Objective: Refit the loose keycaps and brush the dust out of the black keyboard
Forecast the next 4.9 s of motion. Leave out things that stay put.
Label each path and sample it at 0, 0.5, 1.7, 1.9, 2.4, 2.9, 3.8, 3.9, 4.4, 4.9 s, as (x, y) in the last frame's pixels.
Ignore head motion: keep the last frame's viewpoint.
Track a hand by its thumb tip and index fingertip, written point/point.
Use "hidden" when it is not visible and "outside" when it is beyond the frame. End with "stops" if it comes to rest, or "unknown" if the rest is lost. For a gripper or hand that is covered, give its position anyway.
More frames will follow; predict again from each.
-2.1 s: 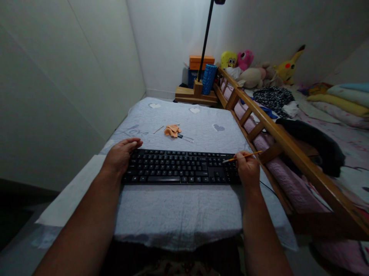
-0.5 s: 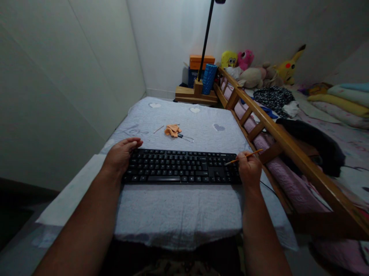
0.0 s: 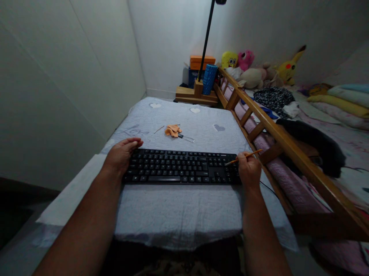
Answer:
right hand: (240, 153)/(237, 160) (238, 153)/(235, 159) (238, 152)/(235, 156) (237, 152)/(234, 158) (237, 152)/(234, 156) (238, 151)/(235, 156) (235, 152)/(232, 159) (237, 151)/(233, 158) (233, 152)/(231, 160) (233, 152)/(230, 160)

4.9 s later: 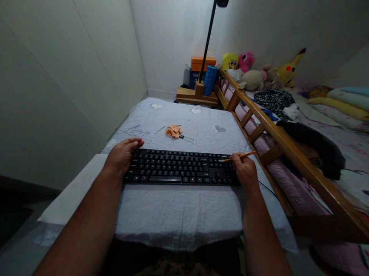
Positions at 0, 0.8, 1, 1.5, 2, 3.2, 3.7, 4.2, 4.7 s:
small orange-handled brush: (238, 157) (238, 157) (238, 158) (235, 158) (234, 158) (235, 158) (228, 161) (226, 159) (225, 158)
right hand: (233, 153)/(231, 161) (234, 154)/(231, 159) (234, 154)/(231, 162) (230, 155)/(228, 161) (228, 155)/(226, 160) (230, 155)/(227, 161) (223, 158)/(222, 164) (221, 156)/(218, 159) (220, 156)/(217, 159)

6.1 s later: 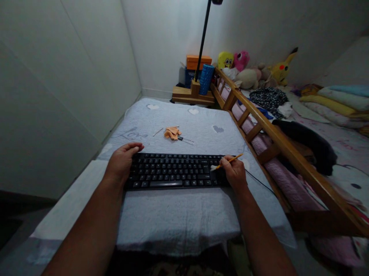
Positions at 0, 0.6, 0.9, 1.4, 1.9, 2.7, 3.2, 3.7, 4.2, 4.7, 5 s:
small orange-handled brush: (227, 162) (231, 161) (227, 159) (232, 158) (234, 161) (237, 156) (240, 160) stops
right hand: (223, 158)/(221, 166) (226, 157)/(224, 164) (223, 156)/(220, 159) (227, 155)/(224, 160) (231, 157)/(228, 165) (232, 153)/(228, 157) (237, 156)/(233, 163) (238, 158)/(236, 166) (239, 157)/(236, 165) (238, 155)/(234, 161) (238, 158)/(235, 166)

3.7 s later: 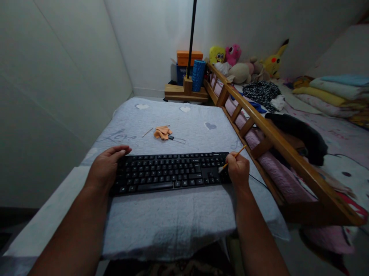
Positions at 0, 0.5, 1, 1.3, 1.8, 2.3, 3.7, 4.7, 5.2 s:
small orange-handled brush: (233, 158) (234, 157) (233, 155) (233, 158) (241, 158) (244, 161) (248, 160) (244, 159) (257, 169)
right hand: (229, 155)/(228, 163) (230, 154)/(228, 162) (229, 152)/(226, 158) (229, 155)/(227, 163) (236, 155)/(232, 160) (238, 158)/(235, 166) (245, 156)/(240, 162) (239, 155)/(235, 162) (248, 164)/(246, 172)

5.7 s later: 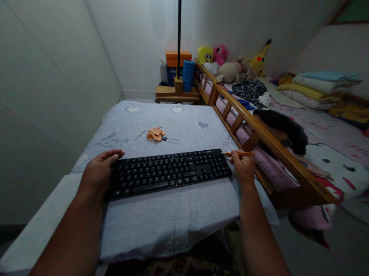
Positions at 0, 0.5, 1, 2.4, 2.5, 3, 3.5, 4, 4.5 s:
small orange-handled brush: (238, 154) (240, 154) (246, 160) (236, 157) (239, 159) (242, 159) (247, 162) (249, 162) (228, 151)
right hand: (233, 151)/(230, 157) (236, 150)/(233, 155) (243, 155)/(239, 165) (232, 157)/(230, 159) (235, 158)/(233, 162) (238, 158)/(235, 162) (241, 161)/(239, 166) (243, 159)/(242, 165) (223, 149)/(222, 154)

